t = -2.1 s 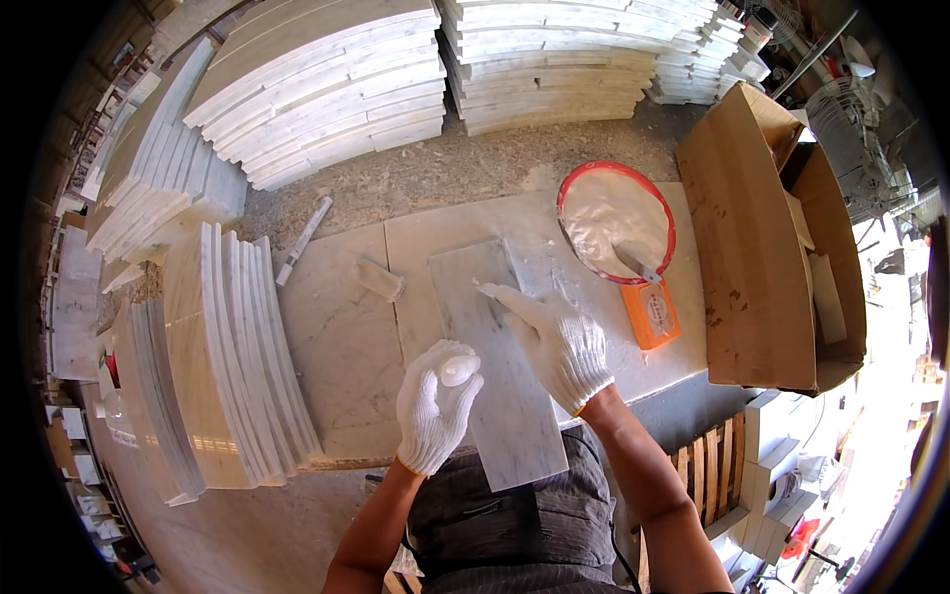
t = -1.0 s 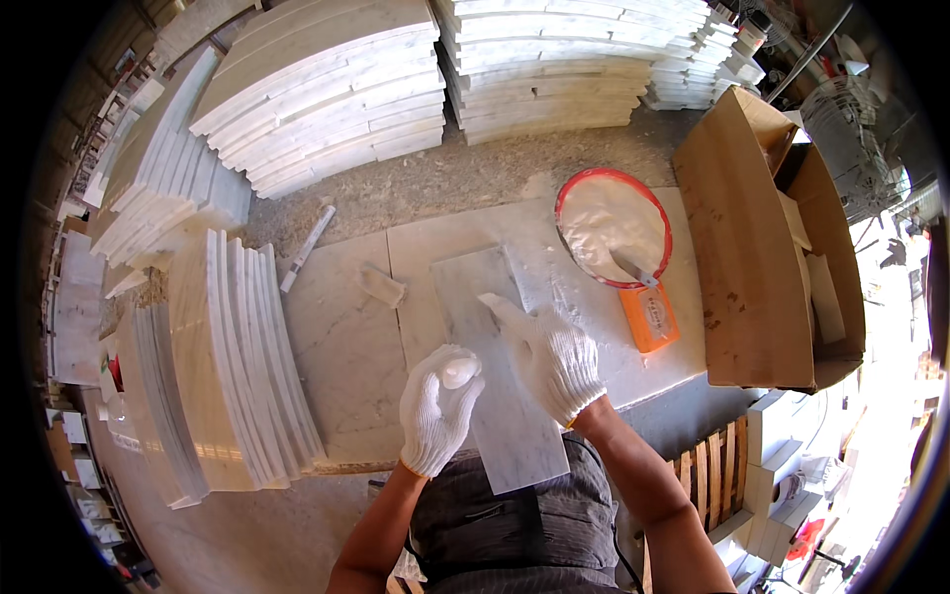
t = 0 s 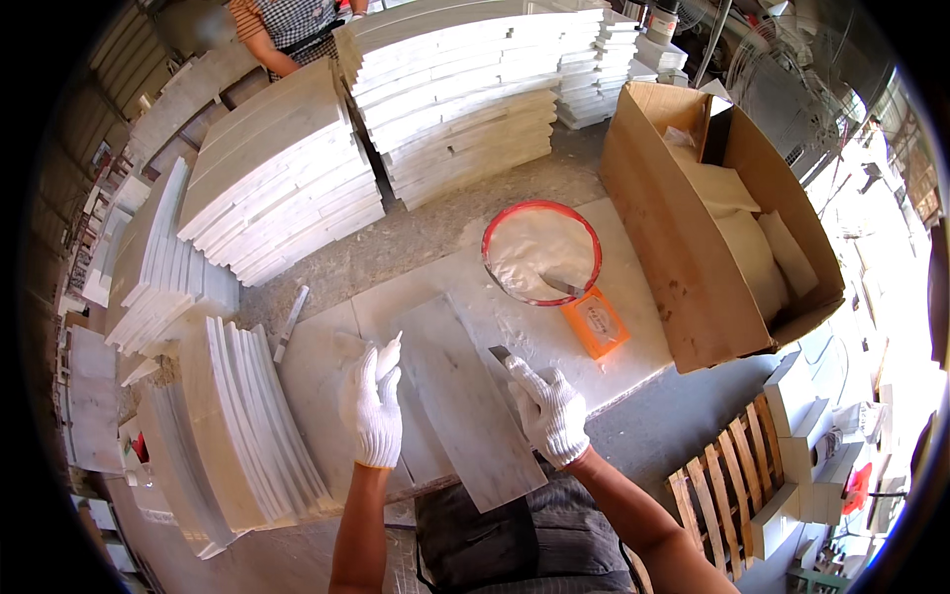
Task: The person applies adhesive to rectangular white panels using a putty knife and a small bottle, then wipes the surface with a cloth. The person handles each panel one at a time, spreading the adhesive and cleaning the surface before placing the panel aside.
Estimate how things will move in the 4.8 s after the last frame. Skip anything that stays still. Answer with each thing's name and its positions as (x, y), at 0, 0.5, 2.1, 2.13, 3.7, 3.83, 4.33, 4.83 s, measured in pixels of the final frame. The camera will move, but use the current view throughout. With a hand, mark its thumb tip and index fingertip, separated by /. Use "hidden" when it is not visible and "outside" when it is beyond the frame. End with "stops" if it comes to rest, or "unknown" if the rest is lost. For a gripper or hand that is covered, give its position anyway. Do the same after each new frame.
small white glue bottle: (384, 358) (391, 352) (396, 350) (396, 350) (304, 332) stops
thin metal scraper blade: (503, 356) (499, 360) (500, 358) (500, 359) (508, 358) (505, 359) (554, 404) (535, 468)
left hand: (392, 373)/(377, 351) (381, 362)/(381, 342) (388, 361)/(391, 341) (389, 360)/(391, 341) (322, 334)/(303, 325) (311, 343)/(284, 334) (429, 395)/(396, 363) (429, 386)/(398, 362)
right hand: (518, 387)/(514, 363) (514, 392)/(513, 367) (512, 391)/(510, 367) (511, 392)/(510, 367) (525, 387)/(522, 364) (523, 390)/(519, 365) (562, 432)/(556, 404) (545, 476)/(534, 466)

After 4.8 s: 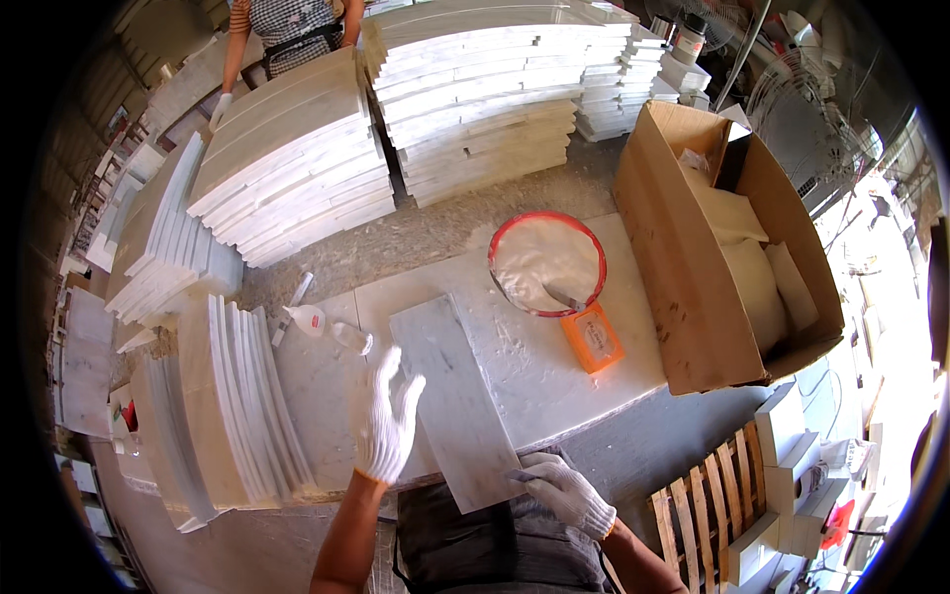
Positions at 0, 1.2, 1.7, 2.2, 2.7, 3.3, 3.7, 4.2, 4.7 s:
rectangular white marble panel: (457, 404) (456, 337) (455, 346) (467, 327) (423, 367) (452, 439) stops
thin metal scraper blade: (520, 475) (603, 295) (583, 275) (573, 254) (618, 342) (445, 344) (422, 354) (417, 352) (414, 353)
left hand: (423, 384)/(395, 357) (438, 404)/(431, 394) (433, 396)/(432, 389) (449, 391)/(442, 379) (411, 448)/(403, 438) (453, 494)/(454, 479) (457, 491)/(463, 485) stops
right hand: (529, 484)/(519, 473) (621, 316)/(615, 295) (604, 282)/(594, 275) (602, 276)/(592, 262) (610, 355)/(594, 340) (473, 361)/(464, 339) (457, 364)/(446, 345) (453, 358)/(433, 344) (455, 361)/(432, 346)

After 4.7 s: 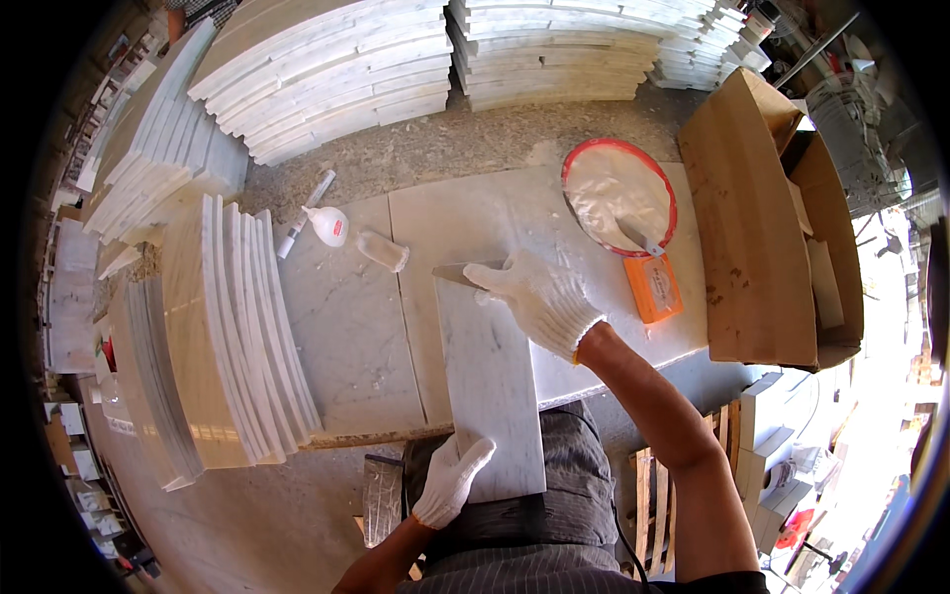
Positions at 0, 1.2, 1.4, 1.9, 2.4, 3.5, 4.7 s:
thin metal scraper blade: (454, 275) (460, 273) (460, 275) (456, 280) (468, 264) (459, 283) (474, 335)
left hand: (487, 443)/(490, 436) (487, 442)/(489, 434) (487, 442)/(489, 433) (488, 442)/(490, 433) (488, 441)/(490, 430) (485, 439)/(487, 430) (506, 368)/(502, 364)
right hand: (502, 289)/(477, 269) (492, 295)/(479, 268) (490, 296)/(478, 268) (499, 299)/(481, 277) (508, 280)/(489, 260) (510, 287)/(481, 275) (516, 378)/(505, 330)

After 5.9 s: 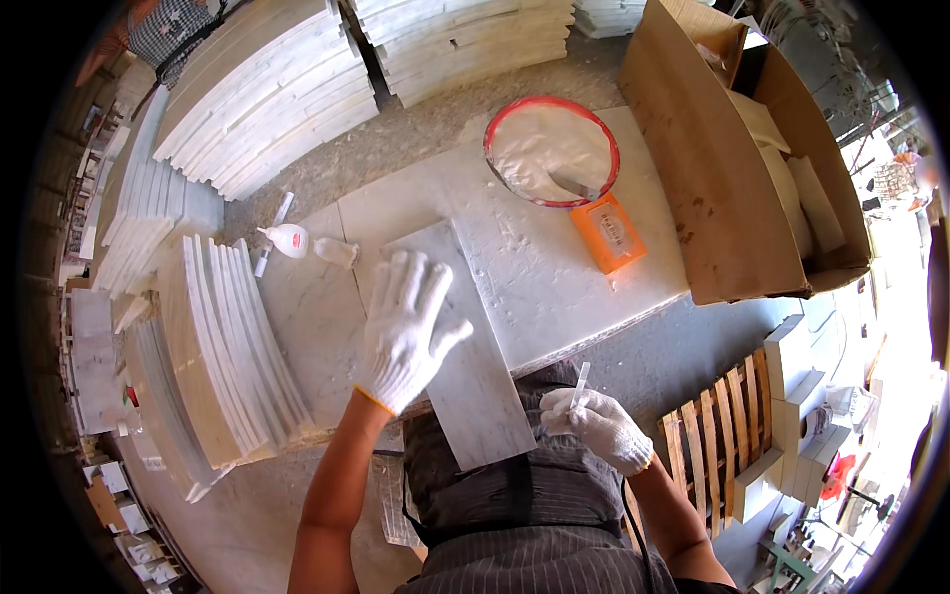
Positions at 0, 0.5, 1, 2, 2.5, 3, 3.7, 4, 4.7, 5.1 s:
thin metal scraper blade: (579, 386) (565, 396) (563, 399) (557, 389) (527, 400) (518, 399) (518, 400) (559, 386) (590, 372) (576, 380)
small folded white cloth: (335, 251) (335, 251) (335, 251) (409, 250) (417, 239) (418, 260) (418, 294) (372, 243) (367, 259) (367, 259)
left hand: (459, 314)/(449, 285) (456, 306)/(443, 273) (374, 300)/(364, 286) (430, 283)/(428, 267) (433, 264)/(427, 256) (434, 275)/(428, 272) (429, 313)/(424, 319) (359, 275)/(359, 261) (398, 295)/(369, 264) (497, 523)/(516, 493)
right hand: (576, 410)/(555, 412) (565, 419)/(539, 421) (558, 425)/(534, 421) (556, 415)/(540, 418) (527, 417)/(518, 414) (528, 423)/(517, 422) (529, 424)/(516, 423) (555, 418)/(542, 425) (555, 416)/(561, 417) (557, 410)/(559, 412)

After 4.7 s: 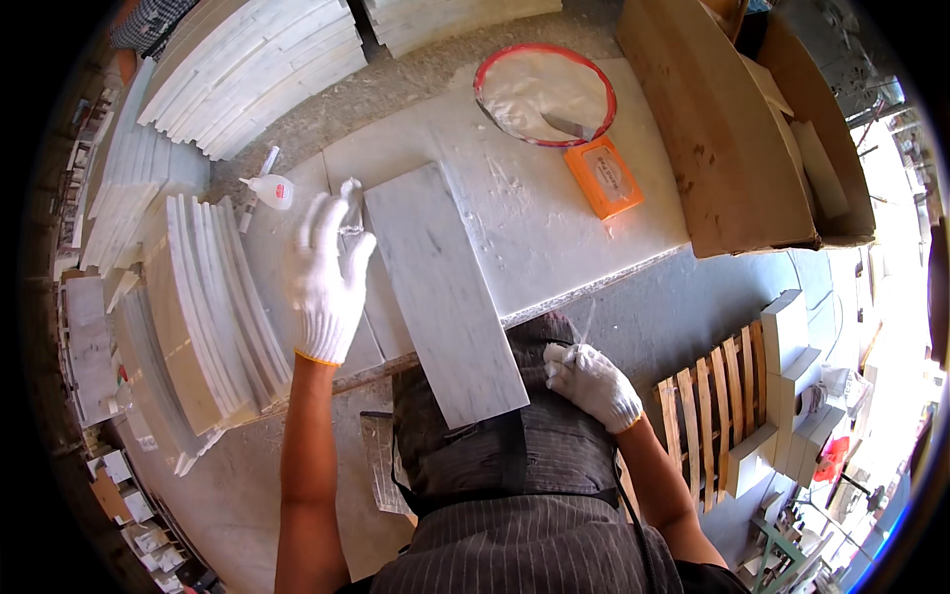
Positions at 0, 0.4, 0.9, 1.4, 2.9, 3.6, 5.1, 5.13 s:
rectangular white marble panel: (444, 296) (444, 296) (444, 296) (443, 298) (500, 280) (497, 276) (485, 287) (484, 287)
thin metal scraper blade: (585, 327) (570, 334) (569, 329) (560, 337) (595, 370) (581, 381) (527, 402) (526, 402)
small folded white cloth: (350, 206) (350, 206) (350, 206) (350, 206) (350, 206) (350, 206) (432, 215) (440, 223)
left hand: (381, 242)/(350, 212) (487, 487)/(507, 454) (387, 375)/(394, 367) (422, 381)/(425, 387) (479, 372)/(480, 354) (468, 318)/(465, 284) (436, 259)/(455, 231) (432, 256)/(452, 229)
right hand: (548, 373)/(554, 374) (550, 365)/(553, 368) (550, 366)/(535, 365) (553, 374)/(527, 378) (581, 395)/(571, 398) (568, 403)/(556, 400) (534, 423)/(519, 422) (535, 424)/(520, 422)

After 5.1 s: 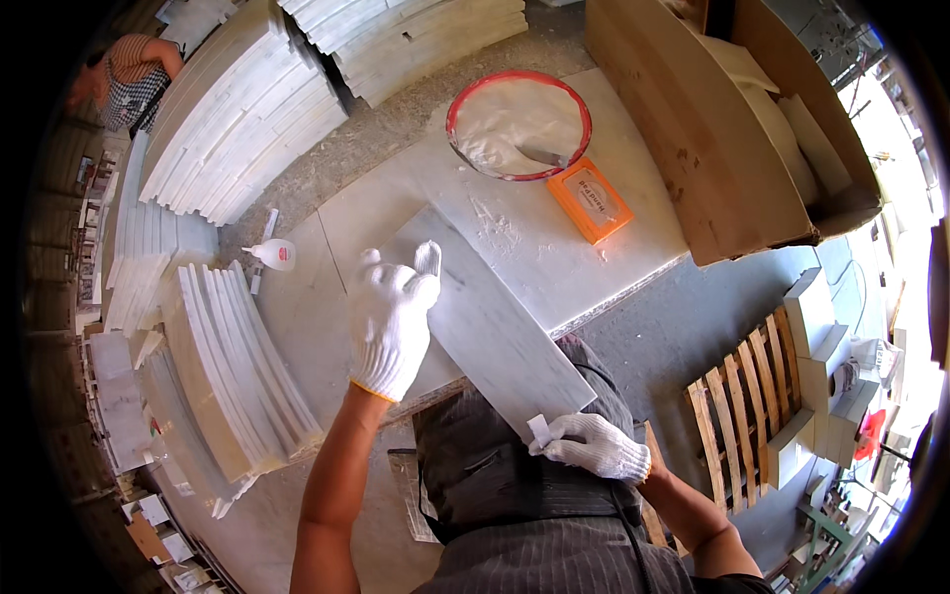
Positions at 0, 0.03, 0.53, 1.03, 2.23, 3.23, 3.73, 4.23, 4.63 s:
rectangular white marble panel: (487, 325) (486, 325) (485, 324) (488, 325) (494, 314) (527, 370) (465, 358) (442, 368) (436, 374)
thin metal scraper blade: (540, 431) (539, 430) (538, 425) (540, 422) (564, 417) (603, 356) (549, 338) (481, 358) (473, 359)
small folded white cloth: (427, 261) (436, 268) (440, 274) (470, 277) hidden (368, 230) stops
left hand: (437, 303)/(451, 274) (434, 300)/(449, 272) (432, 295)/(437, 305) (444, 304)/(450, 297) (447, 283)/(420, 231) (513, 370)/(480, 354) (427, 374)/(423, 376) (410, 389)/(413, 389) (410, 399)/(410, 394)
right hand: (548, 451)/(535, 450) (549, 451)/(535, 450) (549, 450)/(535, 448) (547, 447)/(533, 445) (566, 428)/(551, 421) (608, 370)/(600, 362) (581, 356)/(561, 354) (477, 395)/(465, 382) (469, 398)/(460, 384)

